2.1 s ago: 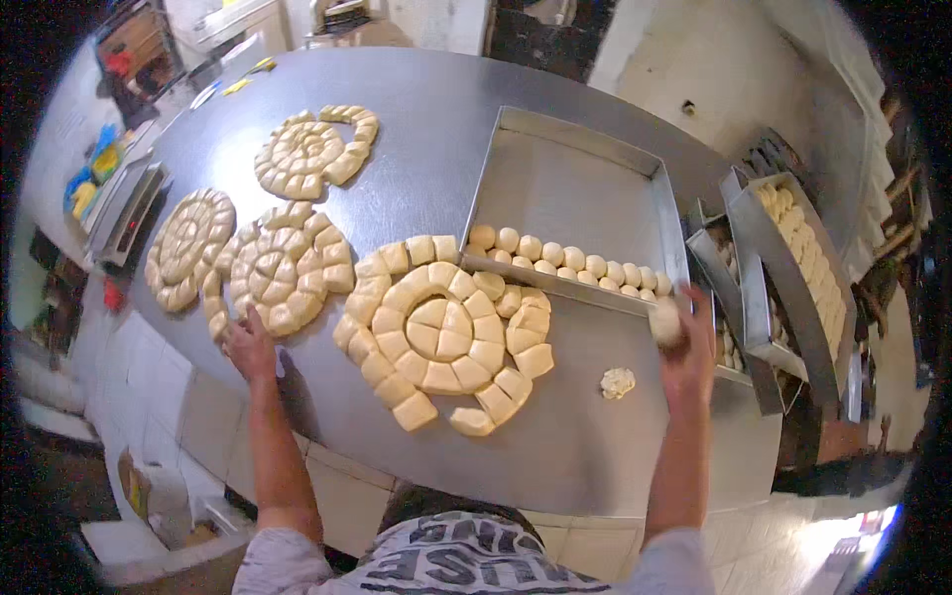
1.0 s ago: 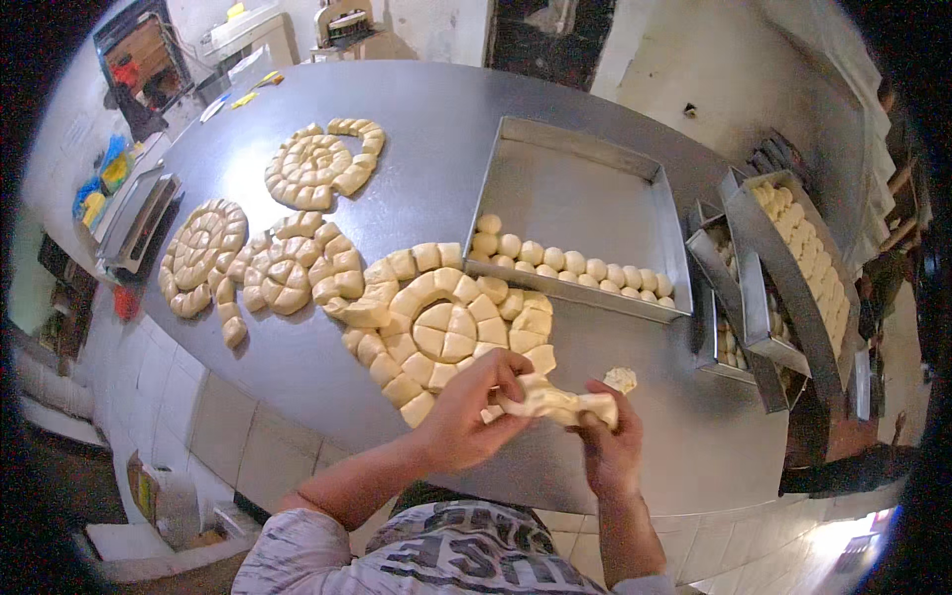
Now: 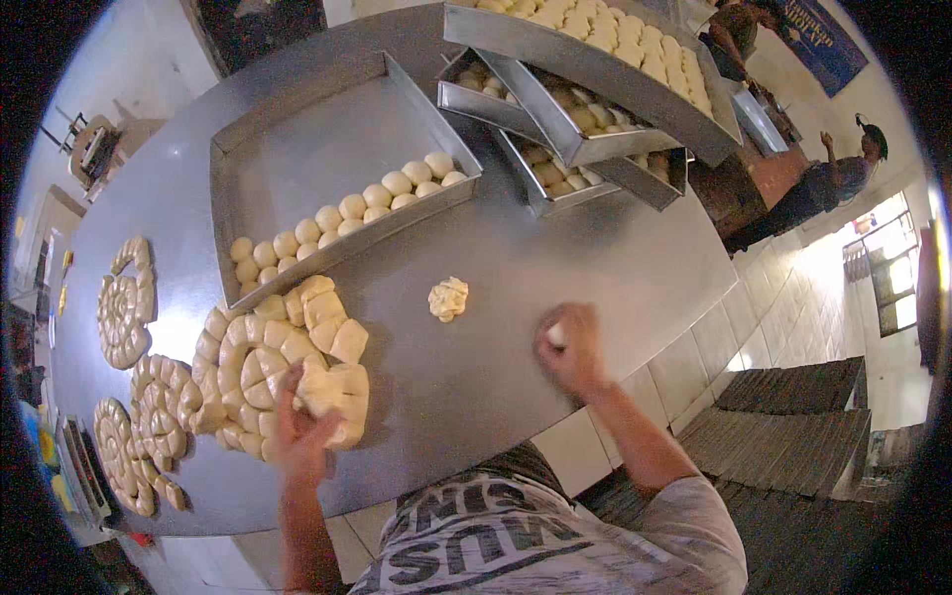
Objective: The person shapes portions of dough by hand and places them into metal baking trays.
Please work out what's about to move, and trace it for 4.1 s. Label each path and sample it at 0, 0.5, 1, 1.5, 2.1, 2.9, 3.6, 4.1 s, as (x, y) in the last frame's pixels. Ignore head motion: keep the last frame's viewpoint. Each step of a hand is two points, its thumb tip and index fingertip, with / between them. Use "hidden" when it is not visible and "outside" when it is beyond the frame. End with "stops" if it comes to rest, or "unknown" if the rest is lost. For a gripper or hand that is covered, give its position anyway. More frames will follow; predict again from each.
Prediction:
dough ball: (558, 335) (446, 236) (317, 129) (262, 232) stops
dough ball: (318, 390) (343, 396) (284, 453) (416, 331) (585, 315) (590, 260) (289, 217) (286, 218)
dough ball: hidden hidden hidden hidden (139, 423) (333, 426) (274, 453) (584, 321)
left hand: (336, 412)/(312, 377) (362, 383)/(347, 391) (279, 447)/(268, 455) (278, 440)/(264, 411) (129, 445)/(124, 439) (302, 395)/(305, 381) (276, 481)/(245, 449) (425, 390)/(423, 366)
right hand: (542, 333)/(552, 326) (564, 285)/(573, 272) (338, 114)/(347, 93) (383, 353)/(369, 334) (559, 313)/(568, 306) (580, 265)/(586, 252) (258, 254)/(266, 236) (587, 321)/(590, 295)

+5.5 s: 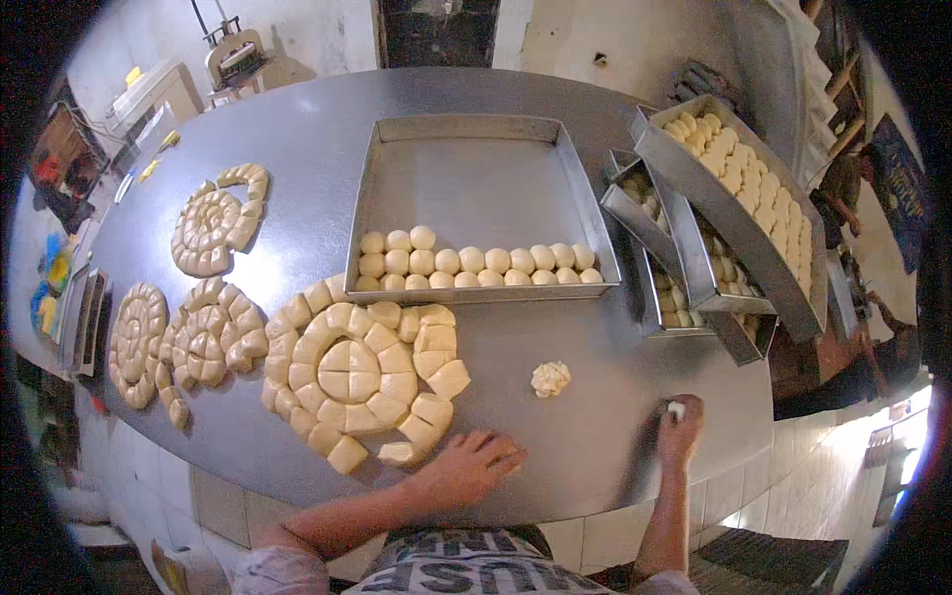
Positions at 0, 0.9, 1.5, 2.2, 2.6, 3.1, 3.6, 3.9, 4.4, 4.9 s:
dough ball: (677, 409) (443, 239) stops
dough ball: (503, 452) (592, 435) (618, 395) (645, 346) (473, 238) stops
dough ball: hidden hidden hidden hidden (204, 442) (566, 428) (619, 439) (613, 427) (667, 355) (492, 237)
dough ball: hidden hidden hidden hidden hidden (282, 373) (425, 414) (478, 459) (411, 465) (358, 443)
left hand: (504, 477)/(516, 452) (376, 427)/(384, 407) (264, 386)/(255, 380) (208, 356)/(199, 364) (203, 441)/(188, 423) (266, 382)/(261, 356) (435, 438)/(430, 403) (474, 478)/(487, 443) (408, 481)/(415, 460) (342, 449)/(337, 429)
right hand: (671, 404)/(679, 393) (597, 429)/(595, 406) (659, 361)/(671, 355) (658, 338)/(655, 323) (477, 224)/(483, 216) (562, 434)/(565, 411) (608, 442)/(626, 426) (604, 418)/(615, 413) (679, 350)/(673, 338) (390, 376)/(385, 336)

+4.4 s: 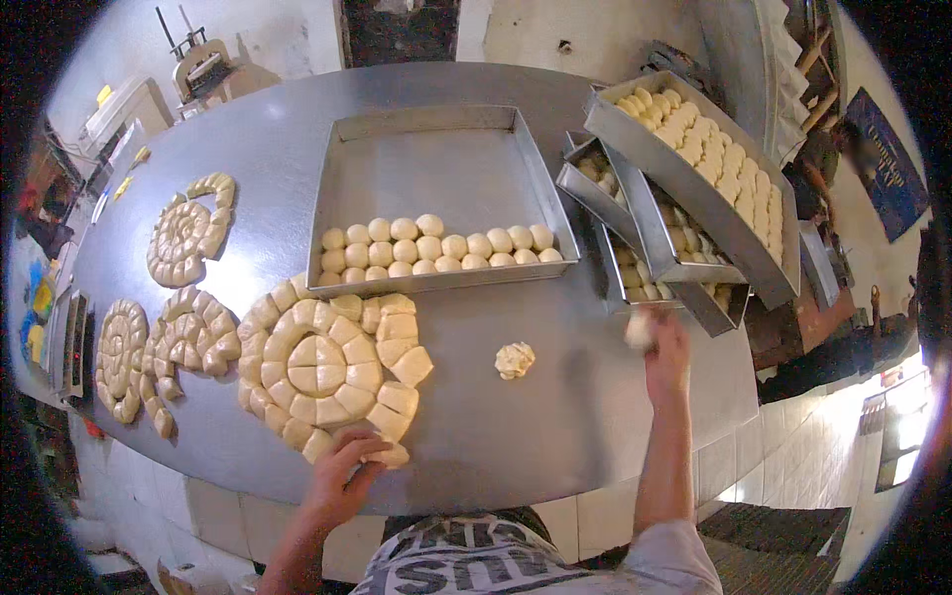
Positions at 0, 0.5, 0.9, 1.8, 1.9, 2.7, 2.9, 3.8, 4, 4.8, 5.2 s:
dough ball: (641, 329) (458, 220) stops
dough ball: (387, 454) (335, 433) (579, 442) (642, 396) (653, 353) (482, 220) stops
dough ball: hidden hidden hidden hidden hidden hidden hidden (386, 431) (593, 441) (633, 398) (613, 411)
dough ball: hidden hidden hidden hidden hidden hidden hidden hidden (281, 394) (492, 450) (494, 441)
rough lump of dough: (515, 360) (515, 360) (515, 360) (526, 362) (510, 339) (469, 375) (457, 385) (521, 351) stops
left hand: (384, 469)/(388, 448) (316, 440)/(310, 419) (469, 421)/(477, 410) (534, 370)/(525, 353) (529, 342)/(516, 348) (335, 375)/(358, 380) (350, 408)/(367, 397) (376, 453)/(371, 410) (294, 396)/(291, 376) (489, 464)/(506, 432) (465, 439)/(478, 416)
right hand: (653, 323)/(646, 311) (355, 362)/(350, 324) (581, 450)/(573, 430) (624, 388)/(634, 379) (651, 353)/(660, 352) (415, 295)/(413, 265) (454, 377)/(444, 362) (415, 420)/(400, 393) (587, 431)/(589, 411) (621, 396)/(634, 387) (611, 409)/(615, 389)

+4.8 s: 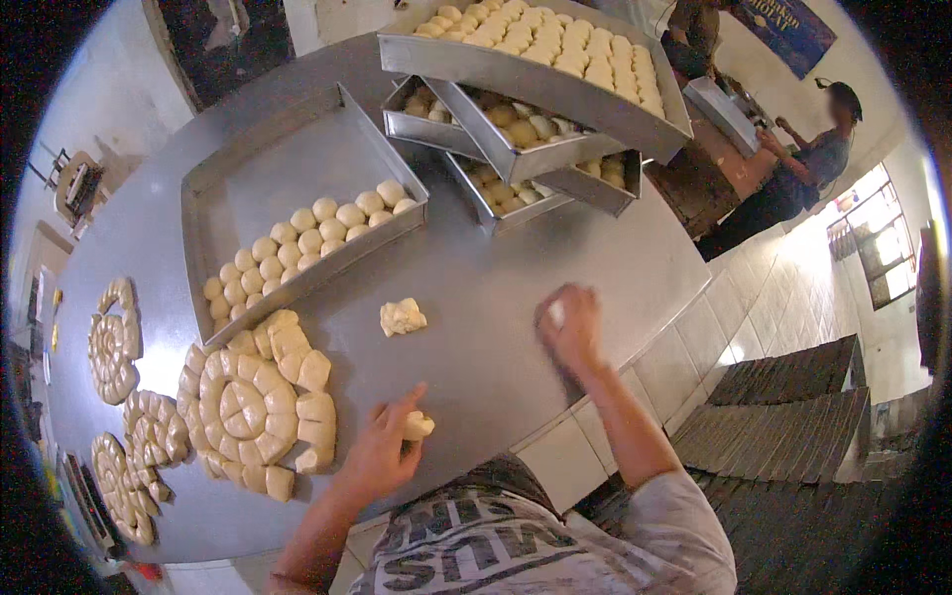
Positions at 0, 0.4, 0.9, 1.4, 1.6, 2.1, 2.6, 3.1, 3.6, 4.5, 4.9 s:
dough ball: (556, 312) (532, 335) (448, 478) (543, 353) (568, 315) (471, 175) (352, 192) stops
dough ball: (416, 425) (411, 416) (411, 416) (411, 416) (411, 416) (411, 416) (400, 425) (484, 367) (512, 284) hidden hidden
rough lump of dough: (402, 317) (402, 317) (402, 317) (419, 309) (421, 319) (306, 410) (365, 396) (408, 412) (402, 404) (398, 415) (398, 415)
left hand: (425, 438)/(424, 401) (387, 425)/(387, 398) (409, 480)/(411, 467) (429, 318)/(421, 302) (425, 326)/(419, 305) (317, 399)/(311, 400) (342, 425)/(348, 389) (412, 428)/(409, 406) (416, 419)/(410, 383) (429, 471)/(440, 460) (419, 351)/(416, 336)
right hand: (542, 315)/(552, 301) (525, 336)/(524, 313) (410, 486)/(395, 456) (536, 278)/(547, 262) (543, 314)/(555, 303) (489, 153)/(487, 127) (367, 400)/(349, 378) (464, 372)/(472, 356) (511, 288)/(520, 282) (435, 480)/(418, 454) (525, 341)/(525, 314)

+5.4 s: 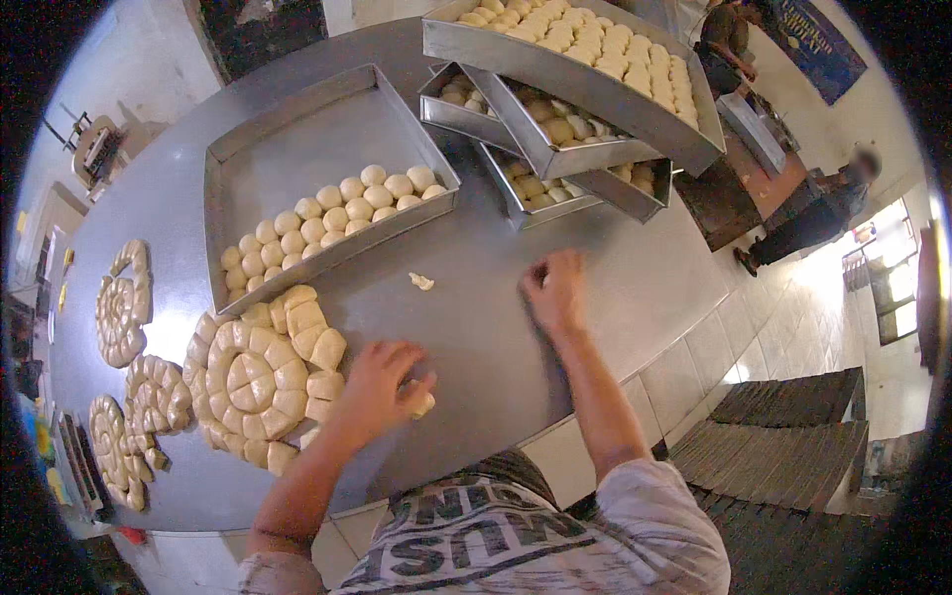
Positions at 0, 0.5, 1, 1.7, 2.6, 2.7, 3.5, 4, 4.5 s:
dough ball: hidden (568, 311) (377, 163) (389, 160) stops
rough lump of dough: (421, 402) (284, 424) (234, 454) hidden hidden hidden hidden hidden hidden
dough ball: hidden hidden hidden hidden hidden hidden hidden (142, 475) (144, 448)
left hand: (419, 384)/(415, 352) (312, 423)/(303, 424) (253, 443)/(250, 429) (185, 525)/(271, 580) (392, 248)/(387, 240) (387, 196)/(384, 185) (393, 189)/(388, 169) (171, 413)/(167, 410) (159, 451)/(147, 454)
right hand: (528, 288)/(539, 282) (548, 311)/(552, 291) (364, 163)/(361, 159) (511, 308)/(525, 289) (570, 292)/(576, 281) (574, 304)/(577, 287) (435, 257)/(428, 234) (424, 316)/(415, 308) (406, 362)/(400, 355)

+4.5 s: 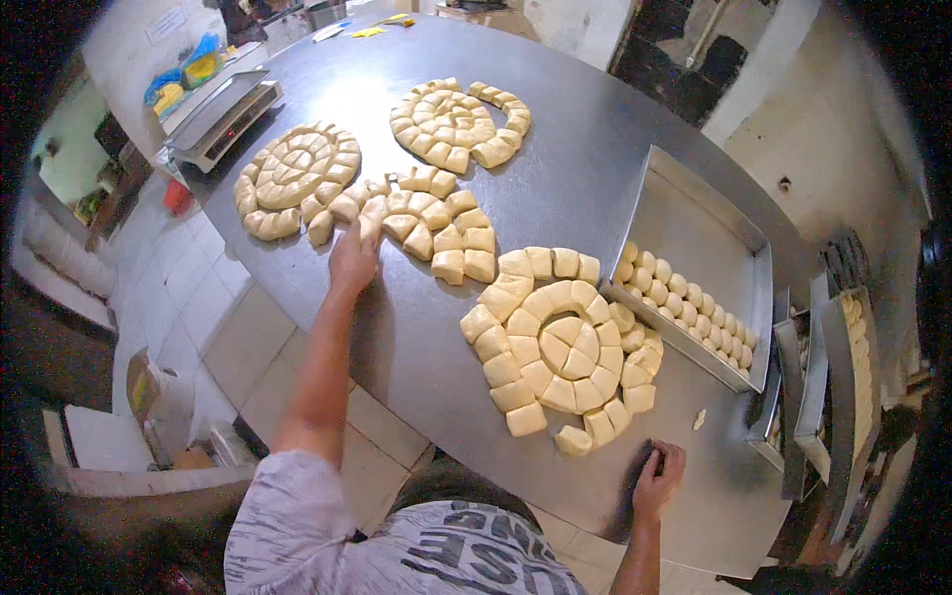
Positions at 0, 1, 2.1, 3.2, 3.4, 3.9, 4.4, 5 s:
dough ball: (369, 220) (670, 500) (732, 488) (631, 232) stops
dough ball: hidden (577, 397) (474, 346) (692, 482) (668, 504) (722, 483) (711, 503) (646, 242)
soft dough piece: hidden hidden hidden (454, 253) (429, 264) (529, 369) (605, 376) (495, 367)
left hand: (374, 239)/(354, 221) (605, 423)/(608, 389) (525, 363)/(510, 342) (451, 268)/(449, 240) (408, 280)/(405, 264) (526, 344)/(524, 319) (620, 376)/(615, 338) (506, 399)/(512, 350)
right hand: (659, 454)/(660, 446) (677, 487)/(690, 482) (735, 482)/(742, 471) (700, 467)/(717, 463) (676, 487)/(688, 484) (719, 477)/(725, 478) (714, 498)/(725, 488) (622, 271)/(617, 259)

